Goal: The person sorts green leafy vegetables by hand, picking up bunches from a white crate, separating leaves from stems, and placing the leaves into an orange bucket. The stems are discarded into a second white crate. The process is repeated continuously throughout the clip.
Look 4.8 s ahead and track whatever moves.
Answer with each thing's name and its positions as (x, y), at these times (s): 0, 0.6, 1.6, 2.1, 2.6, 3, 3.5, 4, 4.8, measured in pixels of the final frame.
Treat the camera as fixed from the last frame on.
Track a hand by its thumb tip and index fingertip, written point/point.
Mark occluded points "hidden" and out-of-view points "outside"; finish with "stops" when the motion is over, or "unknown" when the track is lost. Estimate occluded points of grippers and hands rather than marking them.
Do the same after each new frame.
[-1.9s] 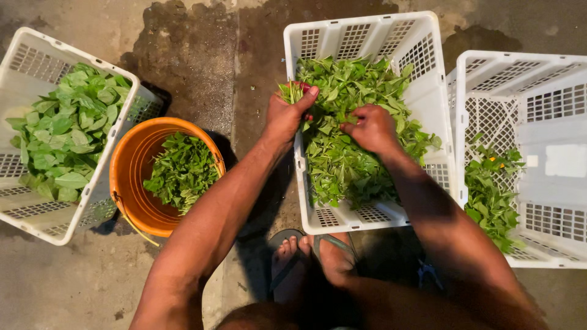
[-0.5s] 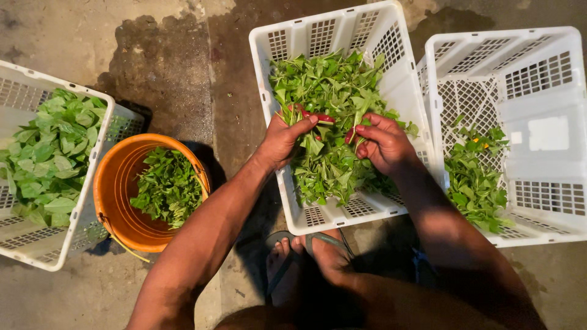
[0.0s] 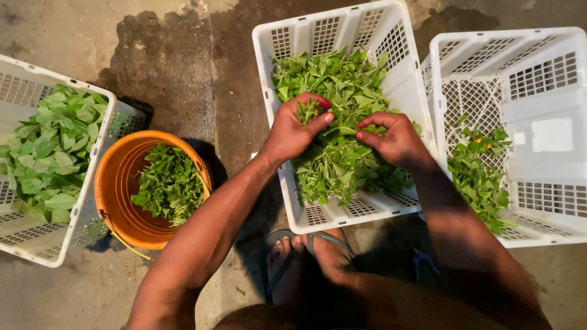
bunch of green leafy stems: (310, 114) (322, 143) (305, 134) (300, 125) (304, 125) (310, 130) (294, 124) (292, 118) (321, 118)
left hand: (331, 118)/(327, 109) (338, 143)/(344, 143) (318, 122)/(328, 126) (311, 117)/(316, 124) (318, 118)/(323, 119) (321, 123)/(329, 125) (301, 109)/(309, 117) (310, 111)/(310, 115) (343, 124)/(341, 117)
right hand: (357, 136)/(356, 128) (353, 148)/(352, 129) (333, 143)/(330, 138) (379, 107)/(377, 97) (334, 148)/(333, 136) (330, 141)/(334, 135) (384, 78)/(390, 60) (381, 62)/(382, 59) (356, 111)/(354, 113)

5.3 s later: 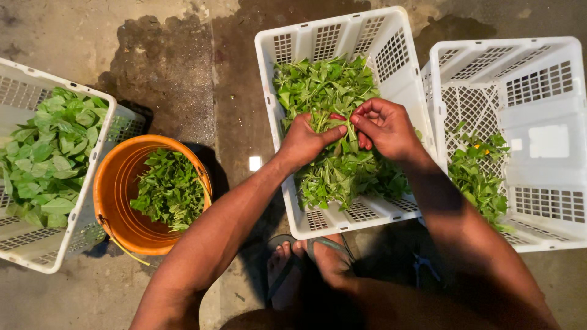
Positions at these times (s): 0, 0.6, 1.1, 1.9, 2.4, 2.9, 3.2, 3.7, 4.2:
bunch of green leafy stems: (322, 123) (328, 143) (328, 151) (299, 118) (329, 115) (313, 116) (308, 116) (311, 136) (303, 130)
left hand: (345, 129)/(346, 122) (342, 154)/(342, 146) (346, 167)/(341, 146) (319, 119)/(317, 115) (355, 116)/(355, 112) (335, 112)/(335, 107) (322, 106)/(328, 107) (330, 131)/(335, 130) (313, 118)/(321, 122)
right hand: (355, 118)/(355, 119) (353, 142)/(349, 135) (340, 149)/(338, 147) (380, 98)/(378, 96) (367, 113)/(362, 113) (363, 148)/(357, 129) (375, 140)/(374, 129) (351, 144)/(357, 138) (343, 150)/(338, 137)

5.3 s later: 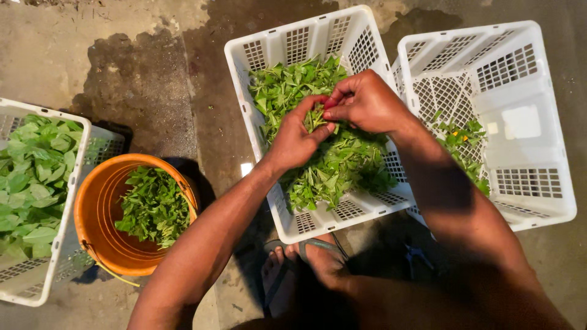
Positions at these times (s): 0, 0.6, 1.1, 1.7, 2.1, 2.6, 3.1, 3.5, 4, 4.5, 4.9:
bunch of green leafy stems: (316, 119) (263, 111) (258, 111) (274, 135) (276, 138) (267, 132) (296, 149) (276, 137) (299, 146) (288, 145) (280, 144)
left hand: (334, 127)/(330, 99) (289, 113)/(280, 110) (276, 106)/(275, 101) (274, 119)/(293, 122) (263, 130)/(294, 129) (282, 124)/(286, 128) (313, 153)/(307, 144) (298, 141)/(292, 137) (315, 153)/(303, 135) (304, 142)/(307, 133) (305, 148)/(297, 148)
right hand: (327, 115)/(328, 109) (316, 85)/(319, 73) (330, 95)/(330, 89) (324, 144)/(322, 140) (324, 145)/(324, 140) (329, 139)/(328, 137) (316, 128)/(314, 127) (301, 90)/(304, 89) (324, 146)/(325, 143) (299, 95)/(300, 88) (314, 100)/(314, 96)

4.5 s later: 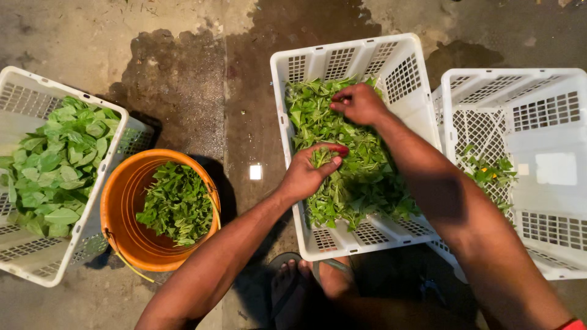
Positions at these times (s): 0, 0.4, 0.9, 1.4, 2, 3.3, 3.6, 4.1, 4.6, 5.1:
bunch of green leafy stems: (323, 159) (315, 158) (330, 166) (325, 171) (326, 166) (333, 179) (335, 183) (334, 188) (333, 158) (350, 175)
left hand: (340, 160)/(344, 151) (341, 165)/(332, 164) (350, 173)/(342, 164) (347, 184)/(341, 180) (336, 170)/(319, 166) (324, 195)/(336, 167) (328, 196)/(332, 173) (319, 208)/(333, 176) (348, 169)/(352, 159) (371, 175)/(371, 175)
right hand: (334, 108)/(335, 101) (352, 117)/(352, 113) (346, 165)/(351, 164) (329, 105)/(344, 71) (350, 109)/(368, 94) (404, 196)/(382, 168) (410, 202)/(393, 188) (432, 156)/(431, 138) (427, 166)/(427, 164) (382, 187)/(379, 181)

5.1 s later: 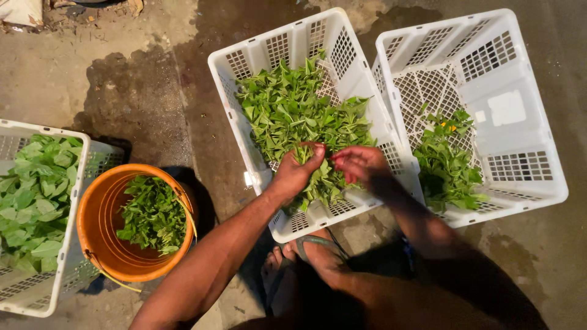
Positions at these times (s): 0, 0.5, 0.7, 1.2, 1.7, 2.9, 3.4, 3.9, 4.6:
bunch of green leafy stems: (305, 156) (280, 150) (270, 144) (259, 135) (282, 122) (249, 119) (268, 122) (274, 122) (238, 114)
left hand: (324, 151)/(326, 153) (305, 154)/(296, 149) (295, 145)/(287, 140) (283, 134)/(276, 130) (307, 125)/(307, 115) (271, 117)/(270, 113) (288, 123)/(288, 119) (288, 123)/(288, 111) (253, 105)/(256, 99)
right hand: (339, 161)/(336, 157) (374, 104)/(371, 102) (375, 99)/(376, 94) (375, 106)/(378, 99) (360, 134)/(356, 127) (312, 114)/(310, 111) (296, 110)/(295, 102) (312, 120)/(312, 114) (314, 144)/(315, 133)

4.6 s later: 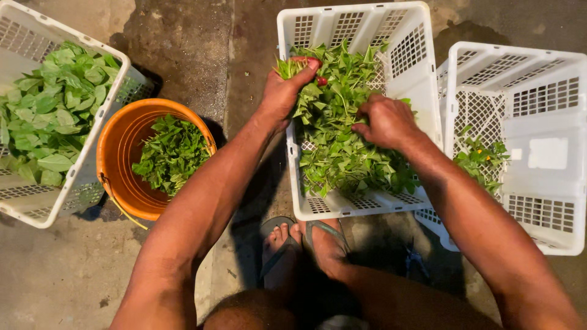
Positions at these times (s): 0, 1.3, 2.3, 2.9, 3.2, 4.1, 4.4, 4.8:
bunch of green leafy stems: (295, 73) (299, 84) (311, 128) (301, 106) (297, 102) (296, 92) (297, 99) (336, 131)
left hand: (316, 69)/(318, 64) (327, 93)/(317, 83) (325, 120)/(331, 117) (320, 102)/(320, 104) (323, 99)/(317, 99) (315, 87)/(316, 84) (319, 96)/(320, 91) (352, 142)/(353, 118)
right hand: (357, 129)/(361, 119) (365, 104)/(354, 98) (350, 132)/(348, 124) (353, 98)/(361, 85) (361, 98)/(364, 93) (371, 134)/(369, 125) (383, 130)/(376, 127) (378, 125)/(372, 125)

